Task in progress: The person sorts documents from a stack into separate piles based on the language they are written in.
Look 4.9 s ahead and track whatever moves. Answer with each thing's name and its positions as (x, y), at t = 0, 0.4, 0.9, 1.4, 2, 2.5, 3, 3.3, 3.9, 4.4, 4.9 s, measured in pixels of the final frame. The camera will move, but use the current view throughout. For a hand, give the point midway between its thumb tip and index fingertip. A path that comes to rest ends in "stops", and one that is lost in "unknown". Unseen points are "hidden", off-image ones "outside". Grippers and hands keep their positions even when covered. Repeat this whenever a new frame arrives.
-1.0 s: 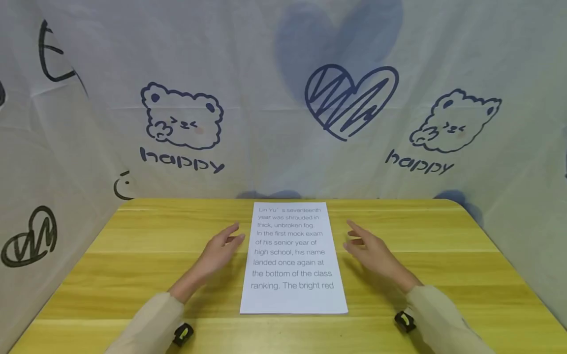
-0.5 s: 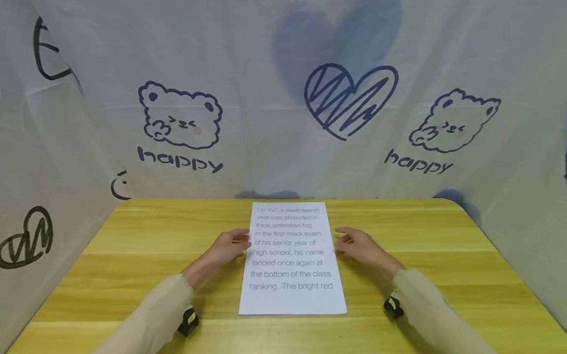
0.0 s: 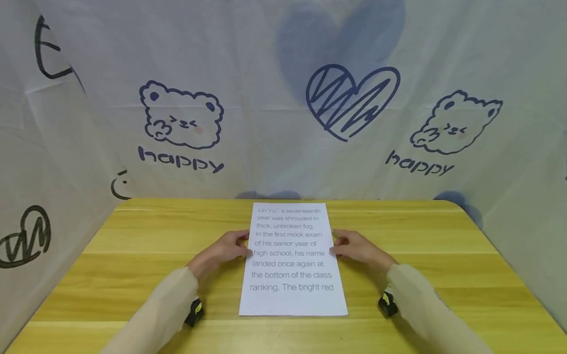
English text sheet: (291, 253) (291, 253) (291, 252) (290, 251) (288, 252) (289, 248) (290, 245) (291, 249) (287, 251) (279, 250) (259, 246)
left hand: (251, 238) (253, 239) (254, 236) (252, 231) (250, 230) (249, 230) (246, 229) (247, 231) (241, 232) (234, 233) (216, 226)
right hand: (326, 237) (323, 240) (324, 237) (325, 234) (326, 234) (327, 229) (330, 230) (331, 231) (331, 231) (324, 230) (304, 226)

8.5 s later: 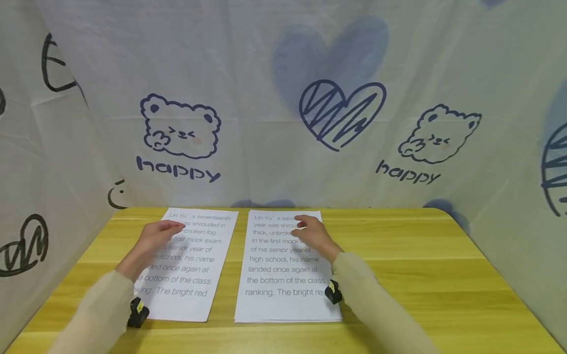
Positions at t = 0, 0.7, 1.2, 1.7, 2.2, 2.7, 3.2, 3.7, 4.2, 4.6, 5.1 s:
English text sheet: (286, 260) (286, 260) (285, 260) (286, 259) (286, 258) (288, 257) (287, 255) (285, 247) (286, 247) (282, 249) (273, 245)
right hand: (291, 222) (314, 229) (319, 239) (317, 245) (317, 241) (321, 233) (320, 232) (322, 227) (323, 227) (320, 228) (313, 224)

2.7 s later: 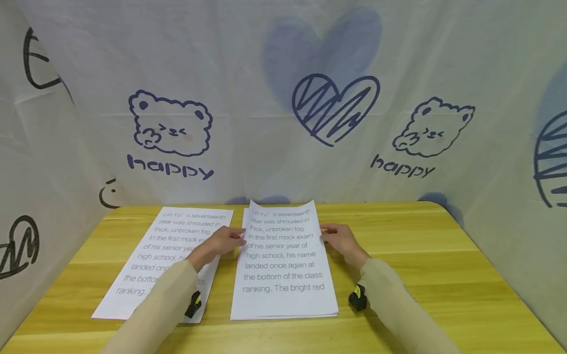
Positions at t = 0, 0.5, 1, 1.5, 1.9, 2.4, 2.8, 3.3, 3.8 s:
English text sheet: (283, 254) (283, 252) (281, 244) (281, 244) (277, 246) (269, 243) (253, 248) (231, 246) (215, 249)
left hand: (246, 234) (247, 231) (243, 230) (240, 223) (237, 223) (230, 218) (216, 225) (195, 226) (181, 229)
right hand: (317, 230) (316, 228) (318, 223) (319, 224) (315, 225) (308, 221) (295, 223) (272, 222) (259, 226)

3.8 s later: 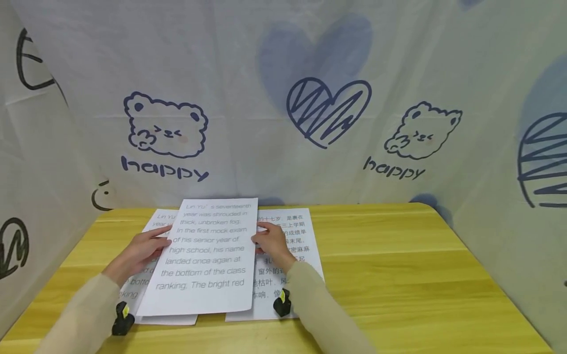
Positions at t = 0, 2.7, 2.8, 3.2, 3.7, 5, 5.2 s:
English text sheet: (210, 251) (170, 259) stops
right hand: (254, 228) (220, 234) (221, 233) (241, 227) (279, 232) (309, 235) (308, 234)

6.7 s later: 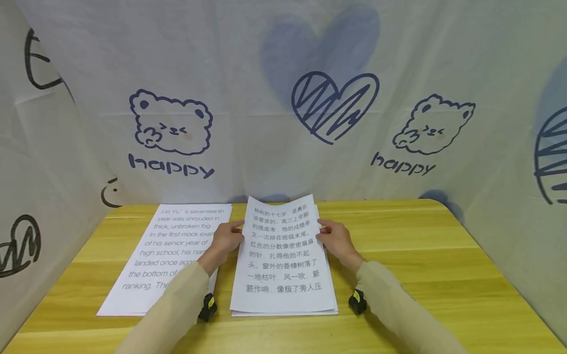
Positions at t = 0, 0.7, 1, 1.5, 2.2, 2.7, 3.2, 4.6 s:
Chinese text sheet: (282, 249) (284, 243) (288, 243) (309, 239) (343, 246) (360, 247) (373, 254) (373, 257)
left hand: (243, 227) (240, 221) (244, 220) (264, 219) (297, 224) (316, 226) (328, 232) (313, 222)
right hand: (313, 225) (321, 217) (325, 216) (341, 215) (371, 223) (388, 223) (397, 230) (399, 230)

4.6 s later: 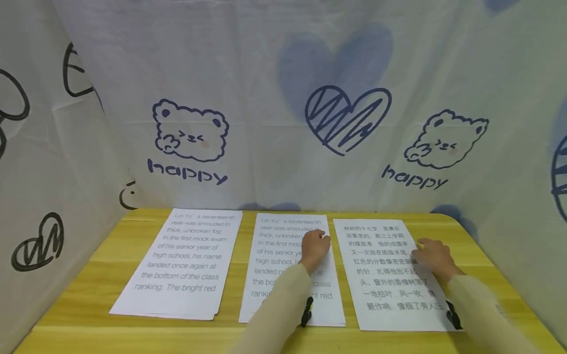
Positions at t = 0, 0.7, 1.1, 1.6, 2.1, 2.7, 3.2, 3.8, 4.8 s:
left hand: (322, 231) (297, 230) (269, 231) (253, 235) (253, 242) (253, 240) (256, 240) (254, 237) (251, 233)
right hand: (410, 243) (359, 234) (332, 235) (328, 235) (328, 239) (328, 242) (327, 241) (327, 239) (330, 232)

